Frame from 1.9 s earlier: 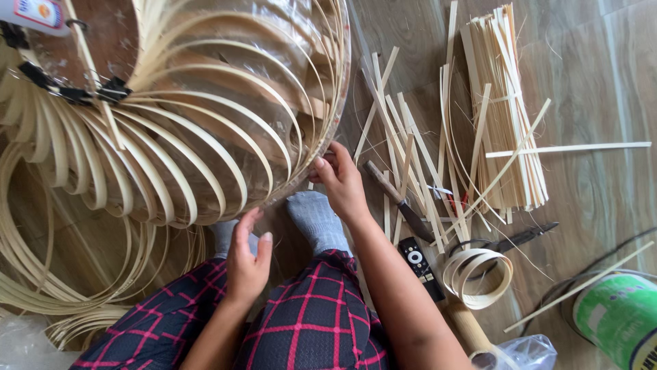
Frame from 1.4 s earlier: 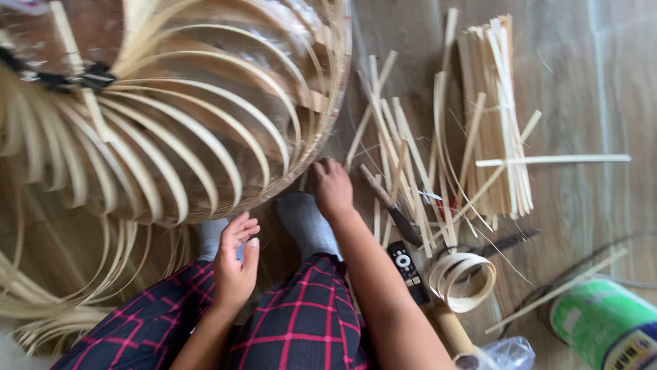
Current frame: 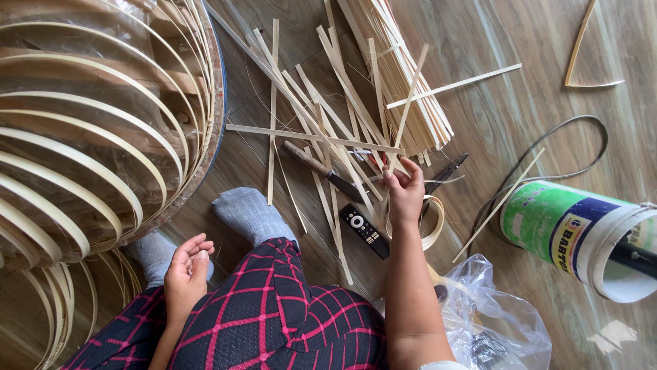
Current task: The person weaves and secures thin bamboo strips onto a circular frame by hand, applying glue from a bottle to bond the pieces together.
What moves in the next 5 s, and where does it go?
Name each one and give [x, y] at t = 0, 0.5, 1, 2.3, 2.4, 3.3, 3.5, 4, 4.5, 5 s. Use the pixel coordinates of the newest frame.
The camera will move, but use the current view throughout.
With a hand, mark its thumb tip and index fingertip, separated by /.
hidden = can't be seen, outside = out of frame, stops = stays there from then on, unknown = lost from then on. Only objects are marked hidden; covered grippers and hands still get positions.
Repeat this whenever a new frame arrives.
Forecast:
pale flat bamboo strip: [454, 86] [454, 86] hidden [250, 228] [236, 233] [252, 203] [260, 209] [251, 201] [237, 195] [219, 193]
left hand: [204, 254]/[202, 237] [201, 254]/[200, 237] [254, 228]/[244, 192] [164, 247]/[162, 235] [149, 247]/[146, 235] [195, 257]/[190, 248] [202, 253]/[202, 240] [215, 228]/[207, 209] [206, 222]/[199, 202] [205, 225]/[173, 193]
right hand: [389, 174]/[400, 162] [405, 123]/[410, 115] [308, 245]/[304, 239] [244, 227]/[244, 220] [241, 233]/[240, 227] [251, 208]/[246, 201] [251, 214]/[246, 207] [250, 211]/[243, 198] [235, 209]/[229, 197] [211, 226]/[180, 208]

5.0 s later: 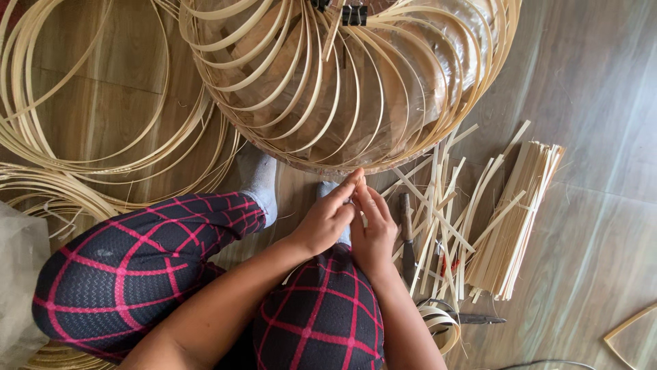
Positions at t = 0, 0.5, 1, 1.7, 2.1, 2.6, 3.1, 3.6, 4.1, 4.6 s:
pale flat bamboo strip: [359, 190] [357, 178] [352, 196] [359, 174] [373, 217] [379, 225] [370, 218] [367, 217] [372, 227] [376, 231]
left hand: [352, 204]/[358, 168] [334, 181]/[338, 176] [326, 192]/[325, 186] [315, 183]/[331, 163] [337, 195]/[340, 194] [342, 206]/[344, 199] [354, 213]/[349, 202] [351, 210]/[357, 204] [355, 219]/[359, 214] [360, 220]/[362, 214]
right hand: [355, 209]/[361, 182] [358, 190]/[348, 173] [360, 197]/[359, 191] [373, 177]/[368, 167] [356, 211]/[359, 202] [361, 216]/[363, 208] [365, 218]/[369, 213] [371, 224]/[370, 217] [369, 232]/[375, 226] [373, 234]/[386, 226]

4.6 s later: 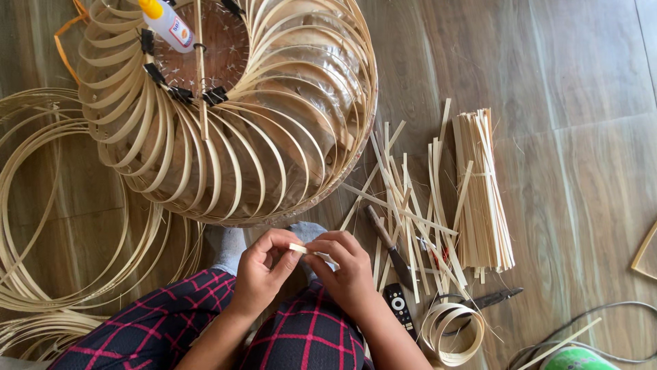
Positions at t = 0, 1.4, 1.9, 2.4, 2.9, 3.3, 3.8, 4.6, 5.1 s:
pale flat bamboo strip: [313, 254] [307, 213] [298, 202] [331, 212] [325, 222] [316, 199] stops
left hand: [297, 251]/[297, 244] [296, 215]/[290, 208] [291, 216]/[290, 199] [270, 208]/[280, 201] [306, 234]/[306, 224] [298, 227]/[305, 204] [296, 221]/[305, 203] stops
right hand: [309, 259]/[314, 247] [315, 219]/[315, 212] [303, 210]/[303, 204] [341, 212]/[340, 209] [335, 218]/[334, 214] [328, 190]/[330, 185] [324, 187]/[328, 184] stops

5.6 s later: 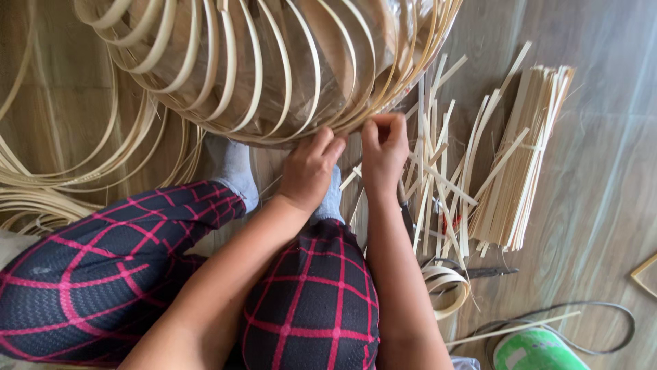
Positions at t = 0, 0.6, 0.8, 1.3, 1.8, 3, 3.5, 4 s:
pale flat bamboo strip: [354, 128] [353, 122] [352, 119] [352, 121] [351, 122] [353, 119] [338, 128] [333, 129]
left hand: [340, 146]/[343, 137] [332, 142]/[344, 124] [332, 140]/[342, 125] [328, 139]/[340, 125] [327, 138]/[338, 127] [332, 145]/[349, 120] [317, 148]/[326, 131] [322, 149]/[324, 140]
right hand: [370, 122]/[374, 124] [365, 125]/[371, 117] [364, 123]/[366, 117] [367, 117]/[367, 110] [368, 126]/[364, 114] [370, 122]/[363, 107] [363, 143]/[349, 123] [353, 129]/[345, 120]

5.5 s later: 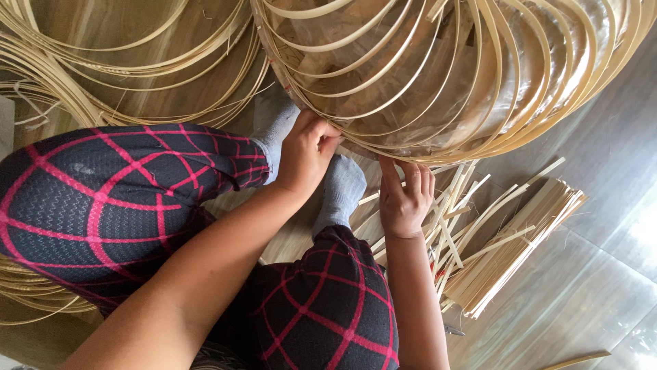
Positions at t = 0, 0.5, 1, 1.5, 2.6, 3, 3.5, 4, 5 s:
pale flat bamboo strip: [361, 149] [358, 148] [352, 141] [350, 142] [355, 137] [350, 131] [368, 131] stops
left hand: [338, 135]/[333, 131] [336, 125]/[328, 119] [341, 120]/[326, 117] [340, 117]/[326, 116] [337, 154]/[354, 129] [332, 140]/[343, 116] [342, 141]/[362, 125] [349, 138]/[366, 125] [348, 148]/[370, 133]
right hand: [389, 168]/[384, 150] [384, 166]/[376, 144] [364, 161]/[358, 139] [365, 155]/[357, 135] [359, 151]/[353, 134] [359, 130]/[358, 136] [375, 132]/[377, 142] [375, 136]/[380, 144] [372, 134]/[372, 134]

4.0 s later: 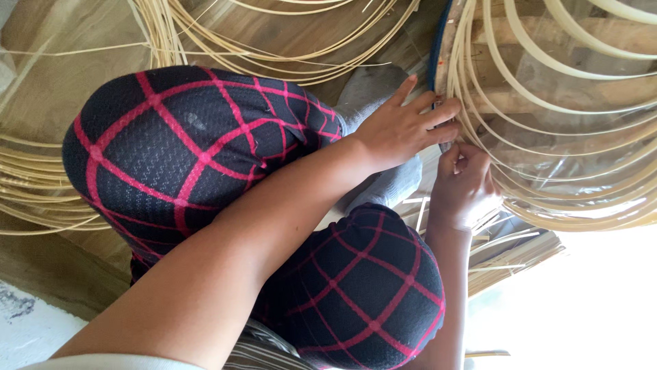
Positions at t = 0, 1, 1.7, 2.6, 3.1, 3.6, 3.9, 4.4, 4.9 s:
pale flat bamboo strip: [456, 140] [456, 142] [457, 135] [457, 155] hidden hidden hidden hidden hidden
tan bamboo strip: hidden hidden hidden hidden [460, 236] [460, 236] [460, 236] [500, 239] [542, 281]
left hand: [428, 135]/[452, 129] [422, 145]/[453, 139] [418, 143]/[455, 131] [419, 157]/[461, 152] [423, 163]/[463, 167] [426, 163]/[467, 165] [425, 166]/[467, 170] [427, 167]/[468, 172] [423, 165]/[466, 176]
right hand: [458, 145]/[461, 155] [461, 145]/[463, 145] [459, 141]/[460, 148] [442, 173]/[462, 162] [440, 204]/[460, 197] [459, 243]/[460, 239] [491, 263]/[487, 256] [524, 283]/[519, 277] [548, 346]/[561, 343]

